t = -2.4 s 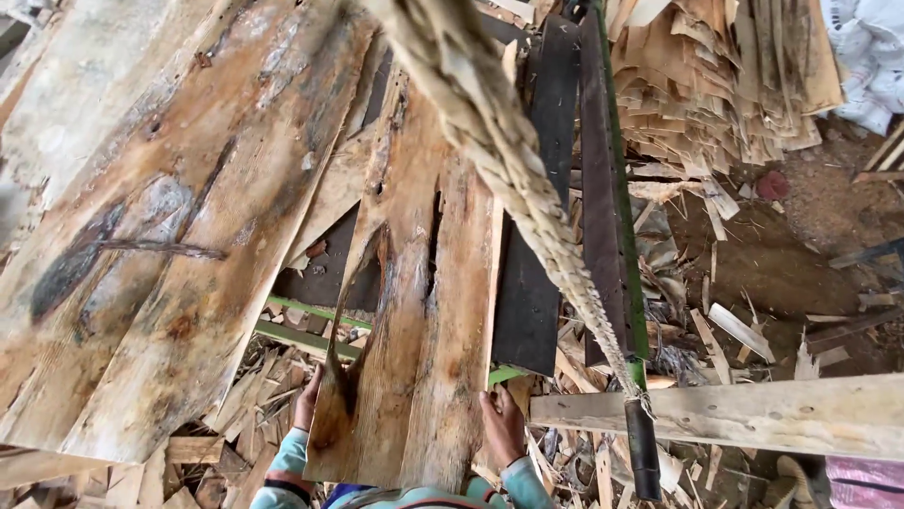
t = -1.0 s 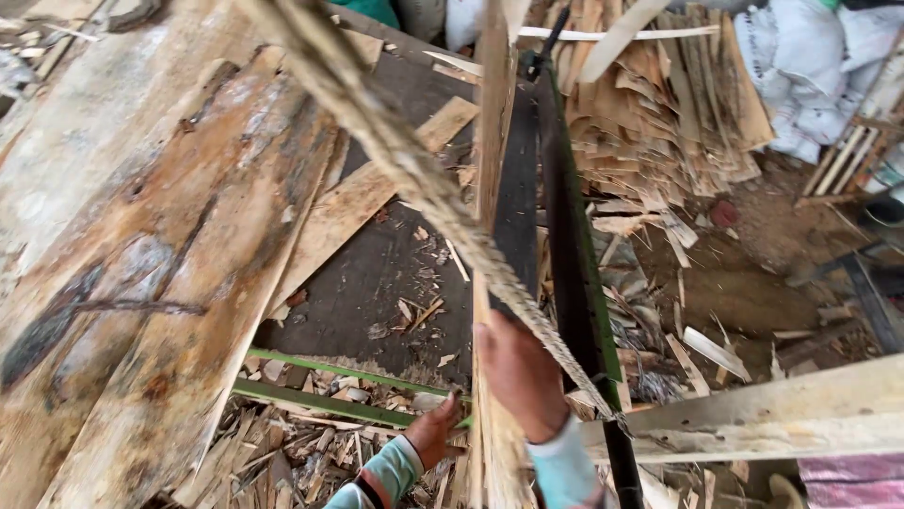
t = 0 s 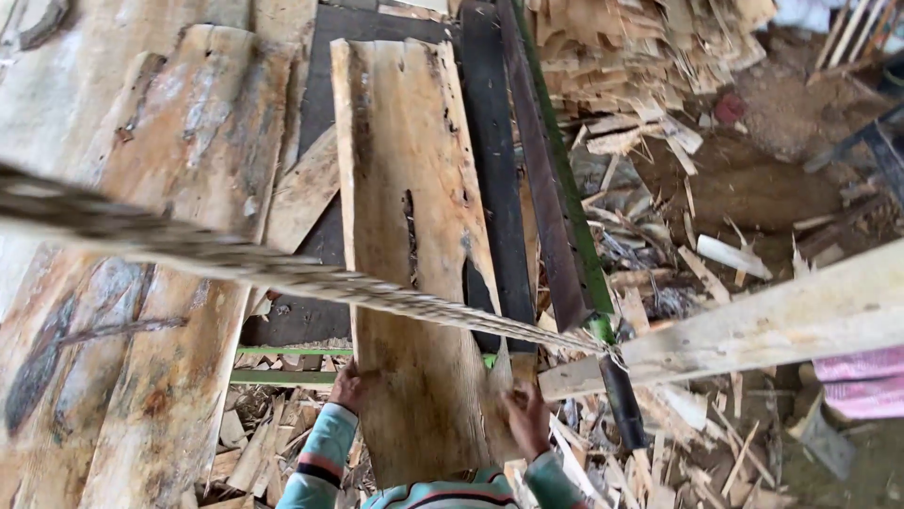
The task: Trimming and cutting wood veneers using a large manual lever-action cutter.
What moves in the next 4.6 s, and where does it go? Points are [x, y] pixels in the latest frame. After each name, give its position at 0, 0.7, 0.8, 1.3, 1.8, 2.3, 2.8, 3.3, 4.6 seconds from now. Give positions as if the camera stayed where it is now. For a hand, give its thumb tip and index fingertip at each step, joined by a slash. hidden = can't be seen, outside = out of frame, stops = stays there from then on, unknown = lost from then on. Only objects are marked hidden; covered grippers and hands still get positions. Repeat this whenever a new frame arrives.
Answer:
wide veneer sheet with a dark slit: [412, 247] [445, 238] [439, 250] [447, 245] [454, 252] [447, 229] [454, 205] [450, 201] [450, 231]
green cutter blade lever with black handle: [562, 205] [562, 205] [562, 205] [548, 206] [538, 207] [529, 211] [527, 208] [537, 215] [547, 195]
left hand: [383, 374]/[380, 365] [391, 386]/[389, 372] [370, 401]/[388, 377] [410, 419]/[403, 378] [423, 401]/[416, 370] [408, 331]/[410, 316] [423, 324]/[420, 297] [418, 296]/[421, 279] [422, 369]/[421, 350]
right hand: [504, 389]/[518, 378] [524, 407]/[523, 406] [527, 411]/[530, 405] [587, 407]/[589, 381] [579, 407]/[585, 377] [573, 414]/[580, 393] [550, 410]/[561, 388] [585, 421]/[607, 395] [594, 383]/[604, 367]

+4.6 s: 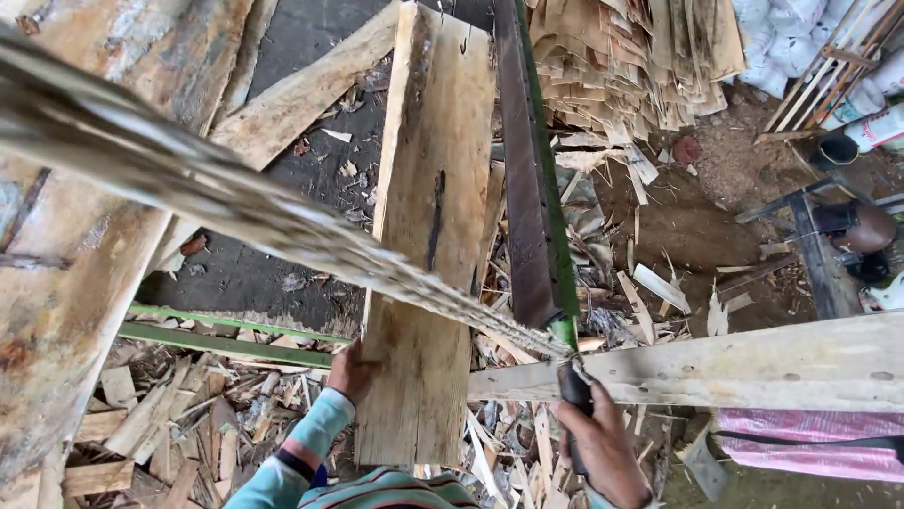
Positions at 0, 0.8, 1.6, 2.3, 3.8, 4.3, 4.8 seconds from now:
wide veneer sheet with a dark slit: [431, 219] [440, 200] [434, 174] [424, 208] [439, 254] [403, 244] [282, 238]
green cutter blade lever with black handle: [537, 205] [523, 210] [491, 201] [548, 220] [496, 222] stops
left hand: [375, 354]/[377, 335] [393, 315]/[390, 296] [392, 282]/[387, 265] [342, 331]/[348, 323] [376, 273]/[371, 279] [388, 261]/[393, 252] [222, 324]/[274, 316]
right hand: [552, 404]/[562, 387] [533, 409]/[545, 396] [478, 412]/[491, 397] [567, 401]/[538, 393] [464, 437]/[473, 415] [389, 399]/[409, 385] [319, 379]/[328, 341]

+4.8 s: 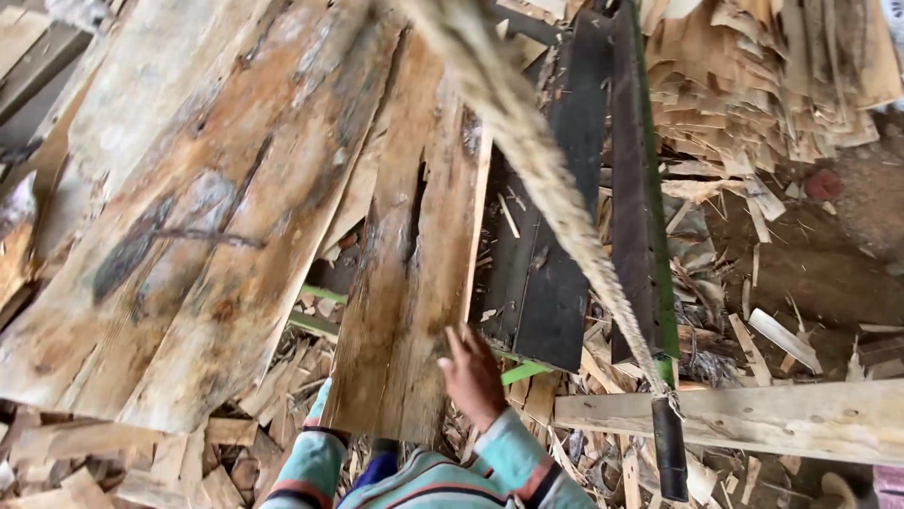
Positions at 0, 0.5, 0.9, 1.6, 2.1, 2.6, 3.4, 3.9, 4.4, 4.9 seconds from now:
wide veneer sheet with a dark slit: [417, 233] [409, 228] [353, 205] [245, 236] [198, 156] [414, 161] [492, 248] [538, 234] [559, 223] [551, 217]
green cutter blade lever with black handle: [640, 226] [640, 226] [640, 226] [640, 226] [640, 226] [640, 226] [640, 226] [640, 226] [640, 226] [729, 227]
left hand: [360, 303]/[398, 302] [306, 308]/[349, 298] [214, 308]/[260, 283] [50, 390]/[88, 320] [199, 209]/[46, 159] [357, 314]/[364, 299] [411, 350]/[410, 337] [451, 349]/[452, 327] [477, 324]/[483, 303] [480, 306]/[478, 298]
right hand: [442, 359]/[452, 326] [480, 331]/[500, 292] [440, 239]/[433, 221] [418, 225]/[434, 182] [303, 152]/[323, 142] [501, 104]/[497, 104] [528, 391]/[528, 392] [559, 345]/[579, 315] [545, 336]/[570, 311] [658, 433]/[659, 414]

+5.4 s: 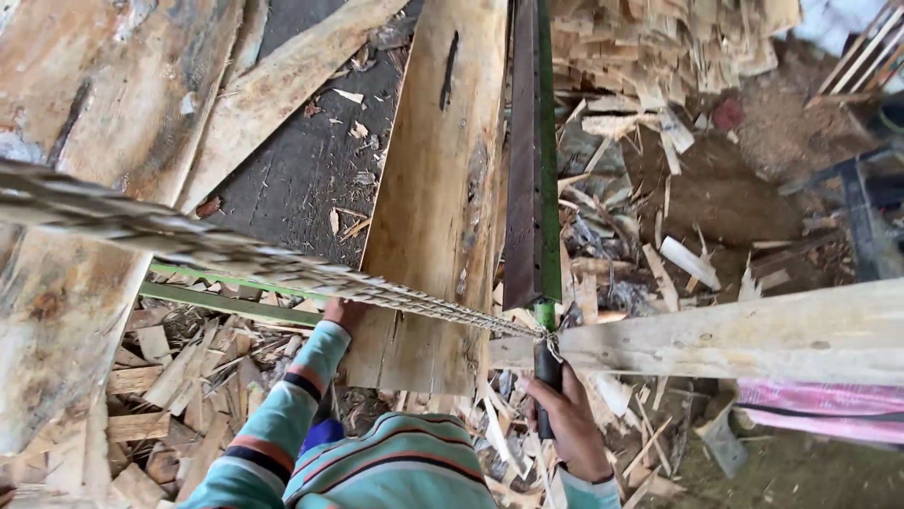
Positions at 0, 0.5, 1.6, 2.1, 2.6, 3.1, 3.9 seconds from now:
wide veneer sheet with a dark slit: [438, 170] [426, 159] [455, 130] [453, 135] [440, 140] [426, 202] [424, 214]
green cutter blade lever with black handle: [533, 184] [523, 161] [520, 167] [513, 172] [528, 167] [537, 185] [537, 185]
left hand: [347, 272]/[367, 267] [380, 265]/[382, 238] [407, 214]/[402, 192] [397, 226]/[403, 203] [381, 253]/[380, 233] [361, 315]/[355, 306] [357, 308]/[363, 302]
right hand: [526, 382]/[531, 372] [540, 361]/[546, 354] [510, 377]/[523, 367] [490, 388]/[507, 371] [511, 374]/[519, 377] [478, 394]/[478, 385] [471, 384]/[470, 378]

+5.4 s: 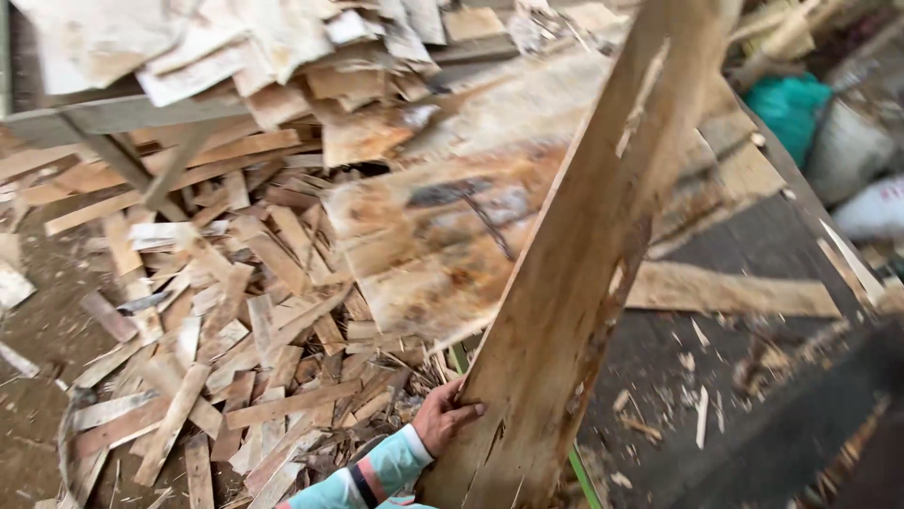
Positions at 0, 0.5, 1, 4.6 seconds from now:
wide veneer sheet with a dark slit: [579, 262] outside outside hidden
left hand: [484, 412]/[495, 381] [218, 113]/[194, 130] [429, 363]/[429, 346] outside

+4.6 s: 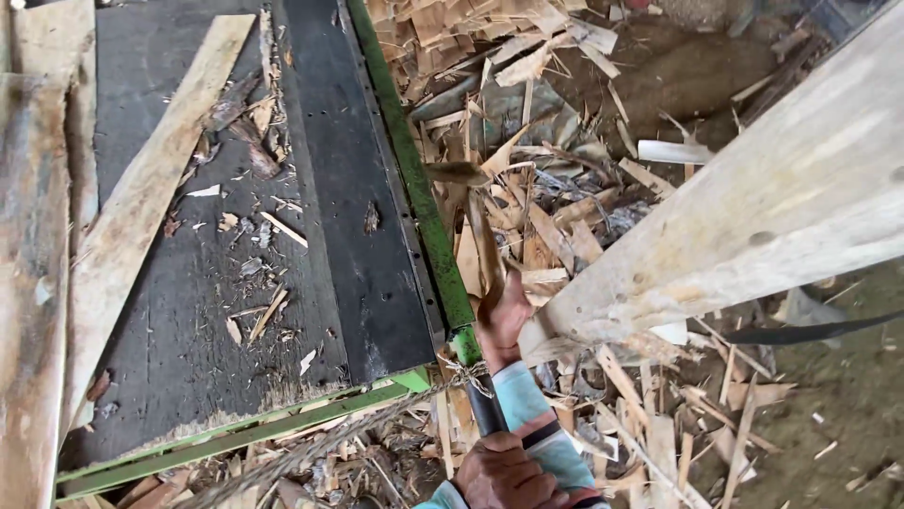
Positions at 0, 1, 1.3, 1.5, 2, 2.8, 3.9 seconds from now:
green cutter blade lever with black handle: [417, 198] [287, 248] [303, 313] [303, 313] [362, 205] [340, 216] [346, 212]
narrow ragged veneer strip with an oval hole: [477, 219] [380, 129] [241, 199] [315, 214] [316, 222] [338, 233] [362, 220]
left hand: outside [461, 481]/[476, 456] [223, 333]/[300, 303] [254, 334]/[288, 316] [313, 375]/[318, 361] [397, 447]/[396, 421] [436, 410]/[435, 399]
right hand: [478, 282]/[504, 259] [490, 198]/[495, 201] [213, 367]/[177, 338] [270, 333]/[260, 285] [502, 392]/[509, 365] [448, 411]/[460, 376] [453, 409]/[472, 361]

